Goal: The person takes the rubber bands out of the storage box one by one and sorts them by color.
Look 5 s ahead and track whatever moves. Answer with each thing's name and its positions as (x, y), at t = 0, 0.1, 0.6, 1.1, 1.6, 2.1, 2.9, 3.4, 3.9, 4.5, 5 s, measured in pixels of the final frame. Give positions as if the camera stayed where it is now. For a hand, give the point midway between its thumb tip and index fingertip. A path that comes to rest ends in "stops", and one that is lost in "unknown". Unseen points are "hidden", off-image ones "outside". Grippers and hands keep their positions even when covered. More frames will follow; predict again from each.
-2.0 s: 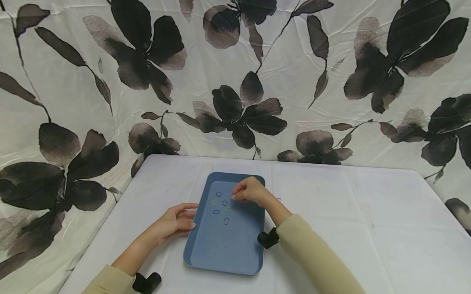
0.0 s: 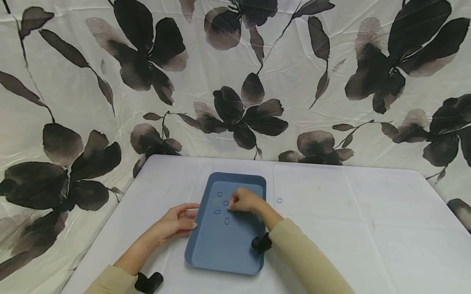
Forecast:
yellow rubber band: (228, 209) (227, 208) (228, 204) (237, 200) (245, 197) (258, 199) (276, 203) (293, 208) (297, 216) stops
right hand: (224, 207) (224, 207) (224, 201) (231, 196) (239, 194) (252, 197) (270, 200) (285, 205) (290, 212) (292, 215) (290, 200)

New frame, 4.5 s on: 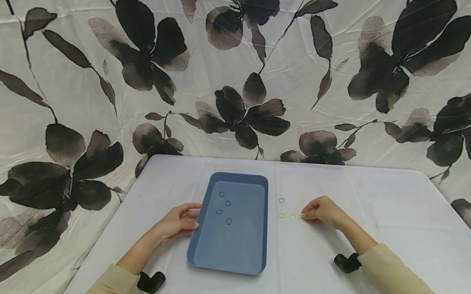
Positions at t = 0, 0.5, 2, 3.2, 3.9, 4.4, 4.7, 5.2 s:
right hand: (294, 215) (292, 201) (240, 187) (222, 202) (222, 204) (226, 201) stops

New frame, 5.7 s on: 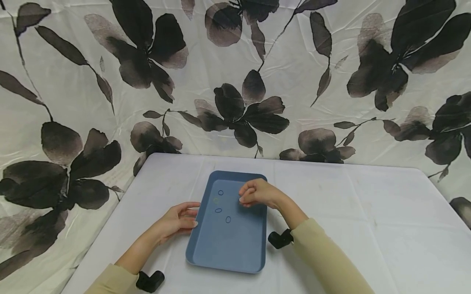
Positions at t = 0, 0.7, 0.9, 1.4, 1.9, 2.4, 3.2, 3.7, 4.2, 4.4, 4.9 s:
blue rubber band: (239, 200) (259, 195) (266, 195) (281, 196) (290, 198) stops
right hand: (233, 197) (253, 193) (259, 193) (275, 193) (282, 198) (282, 198) (283, 196) (282, 190) (275, 183) (270, 182) (253, 182)

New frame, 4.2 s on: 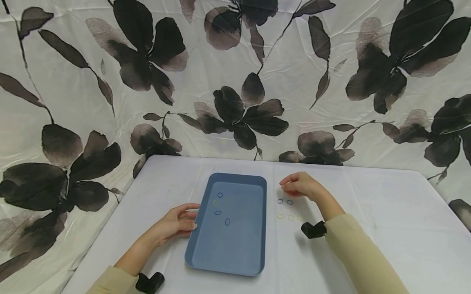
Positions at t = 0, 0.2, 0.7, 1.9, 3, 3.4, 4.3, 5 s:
blue rubber band: (227, 221) (227, 221) (227, 221) (227, 221) (227, 222) (227, 218) (228, 203) (247, 197)
right hand: (274, 185) (269, 184) (252, 184) (221, 211) (222, 221) (224, 217) (224, 202) (242, 195)

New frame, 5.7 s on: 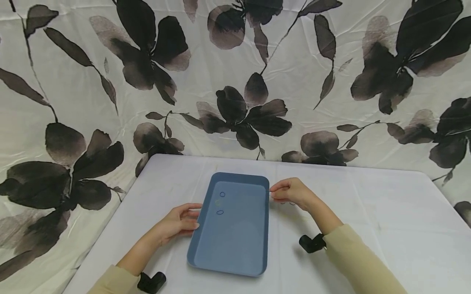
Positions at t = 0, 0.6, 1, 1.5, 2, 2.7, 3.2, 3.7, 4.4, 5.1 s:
blue rubber band: (270, 194) (282, 195) (294, 196) (300, 201) stops
right hand: (264, 193) (276, 193) (286, 195) (292, 199) (293, 201) (293, 203) (296, 202) (288, 191) (261, 184) (236, 194)

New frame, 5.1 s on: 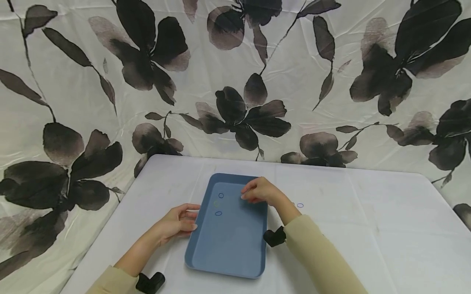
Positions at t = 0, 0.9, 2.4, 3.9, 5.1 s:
blue rubber band: (219, 213) (218, 213) (223, 210) (241, 195) (265, 194)
right hand: (235, 194) (214, 209) (218, 207) (233, 193) (257, 191)

